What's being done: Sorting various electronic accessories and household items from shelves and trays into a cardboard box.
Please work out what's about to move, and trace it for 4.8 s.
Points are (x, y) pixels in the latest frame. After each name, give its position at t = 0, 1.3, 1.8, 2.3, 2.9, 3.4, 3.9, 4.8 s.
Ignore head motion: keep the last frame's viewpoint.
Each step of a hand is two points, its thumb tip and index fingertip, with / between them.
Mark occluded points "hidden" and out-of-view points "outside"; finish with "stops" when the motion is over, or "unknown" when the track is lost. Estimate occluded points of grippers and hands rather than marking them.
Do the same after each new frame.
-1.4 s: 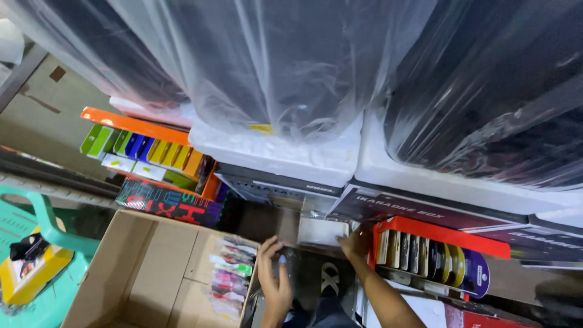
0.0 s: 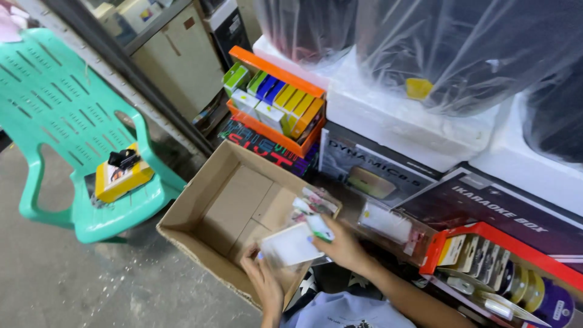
white packet with pink header: (388, 224) (388, 224) (386, 223) (391, 225) (396, 214) (283, 257) (283, 257) (272, 257)
left hand: (258, 256)/(254, 246) (297, 230)/(291, 216) (360, 243)/(367, 237) (342, 241)/(349, 233) (337, 241)/(339, 226) (253, 249)/(255, 249) (263, 250)/(275, 253) (253, 250)/(252, 250)
right hand: (313, 237)/(313, 219) (391, 231)/(392, 227) (389, 240)/(417, 237) (415, 243)/(419, 243) (432, 230)/(431, 225) (296, 252)/(292, 245) (292, 263)/(292, 244) (394, 244)/(410, 242)

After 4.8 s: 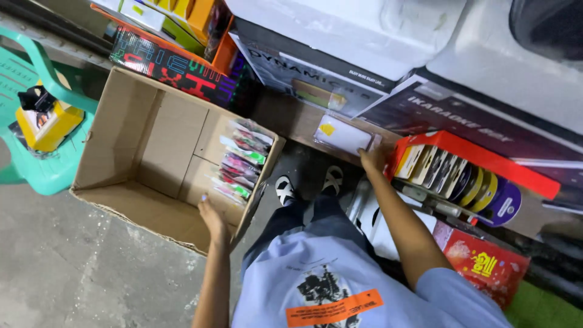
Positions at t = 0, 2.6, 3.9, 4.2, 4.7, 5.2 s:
purple charger blister pack: (502, 202) (502, 202) (548, 220) (514, 180) (486, 166) (501, 175)
yellow charger blister pack: (486, 193) (486, 193) (486, 193) (486, 193) (512, 190) outside
left hand: (203, 196)/(206, 194) (320, 141)/(318, 118) (545, 247)/outside (536, 196)/(533, 191) (514, 174)/(509, 179) (530, 184)/(522, 189)
right hand: (357, 148)/(374, 141) (488, 209)/(495, 203) outside outside (532, 205)/(539, 208) outside

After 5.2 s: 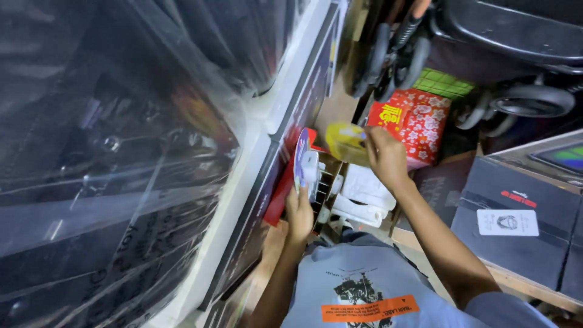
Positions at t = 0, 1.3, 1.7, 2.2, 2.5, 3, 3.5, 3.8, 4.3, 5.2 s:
purple charger blister pack: (305, 167) (280, 163) hidden hidden hidden hidden (277, 167) (277, 181) (327, 155) hidden
yellow charger blister pack: (349, 144) (313, 194) (298, 206) (305, 200) (311, 207) (325, 215) (310, 201) (308, 193) hidden hidden
yellow charger blister pack: hidden hidden hidden hidden hidden hidden hidden (353, 167) (349, 191) (340, 186)
left hand: (305, 185)/(311, 182) (305, 208)/(292, 186) (286, 217)/(280, 199) (293, 210)/(291, 191) (300, 214)/(296, 197) (312, 219)/(307, 200) (302, 208)/(295, 190) (304, 209)/(285, 187) (341, 191)/(326, 171) (330, 194)/(341, 189)
right hand: (365, 142)/(364, 135) (339, 141)/(340, 134) (312, 158)/(317, 157) (314, 155)/(320, 154) (307, 159)/(312, 155) (314, 162)/(311, 155) (326, 169)/(322, 154) (368, 166)/(372, 158) (330, 165)/(352, 142) (327, 143)/(341, 138)

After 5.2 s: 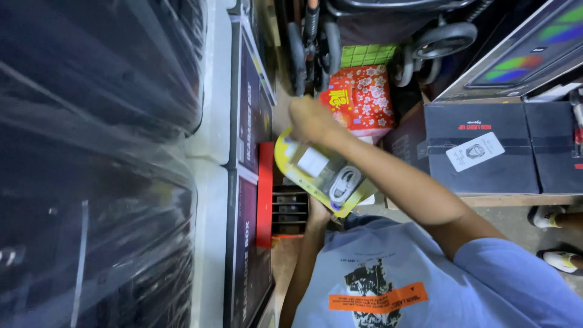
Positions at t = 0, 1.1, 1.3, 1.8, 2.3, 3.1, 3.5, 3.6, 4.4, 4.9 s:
yellow charger blister pack: (322, 171) (335, 167) (331, 172) (314, 171) (281, 242) outside outside outside outside outside
left hand: (317, 181)/(326, 172) (306, 178)/(319, 168) (305, 182)/(323, 174) (284, 188)/(284, 171) (265, 297)/(259, 269) outside outside outside outside outside
right hand: (289, 139)/(299, 128) (319, 124)/(320, 123) (322, 130)/(321, 123) (319, 157)/(308, 141) (278, 238)/(262, 235) outside outside outside outside outside

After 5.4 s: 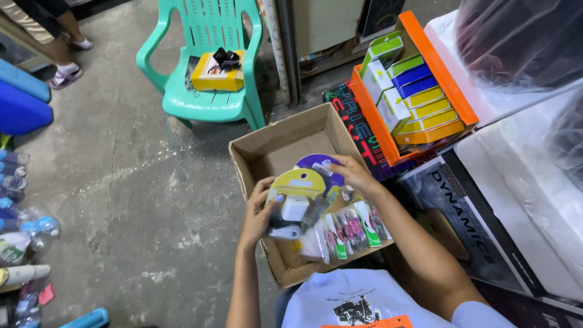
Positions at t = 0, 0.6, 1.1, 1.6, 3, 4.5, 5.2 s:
purple charger blister pack: (322, 175) (337, 161) (346, 163) (347, 163) (360, 162) stops
yellow charger blister pack: (295, 202) (314, 174) (333, 180) (338, 177) (345, 171) (349, 167) (349, 167)
left hand: (281, 199)/(286, 191) (305, 169)/(309, 163) (327, 171)/(334, 166) (338, 170)/(320, 154) (353, 171)/(336, 153) outside outside
right hand: (327, 164)/(319, 160) (349, 164)/(348, 157) (354, 170)/(358, 155) (352, 171)/(357, 160) (373, 183)/(375, 177) outside outside

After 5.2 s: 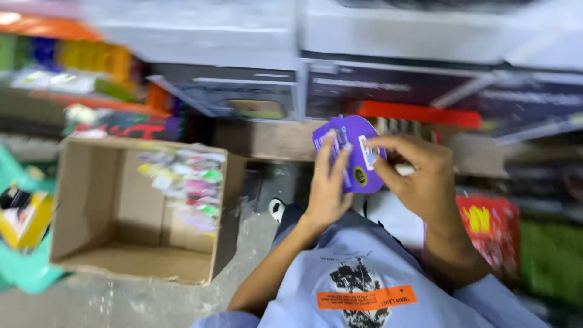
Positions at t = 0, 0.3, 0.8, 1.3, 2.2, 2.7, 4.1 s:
purple charger blister pack: (348, 155) (239, 196) (104, 218) (152, 207) (153, 194) stops
yellow charger blister pack: hidden hidden (374, 171) (374, 171) (374, 171) (377, 162) (125, 220)
left hand: (354, 188)/(353, 152) (230, 216)/(227, 193) (110, 231)/(77, 232) (144, 207)/(151, 206) (231, 151)/(221, 136) (363, 168)/(366, 145) (128, 246)/(109, 240)
right hand: (377, 158)/(373, 140) (253, 197)/(240, 176) (112, 207)/(110, 200) (143, 206)/(142, 204) (403, 145)/(400, 135) (394, 159)/(392, 152) (110, 219)/(110, 215)

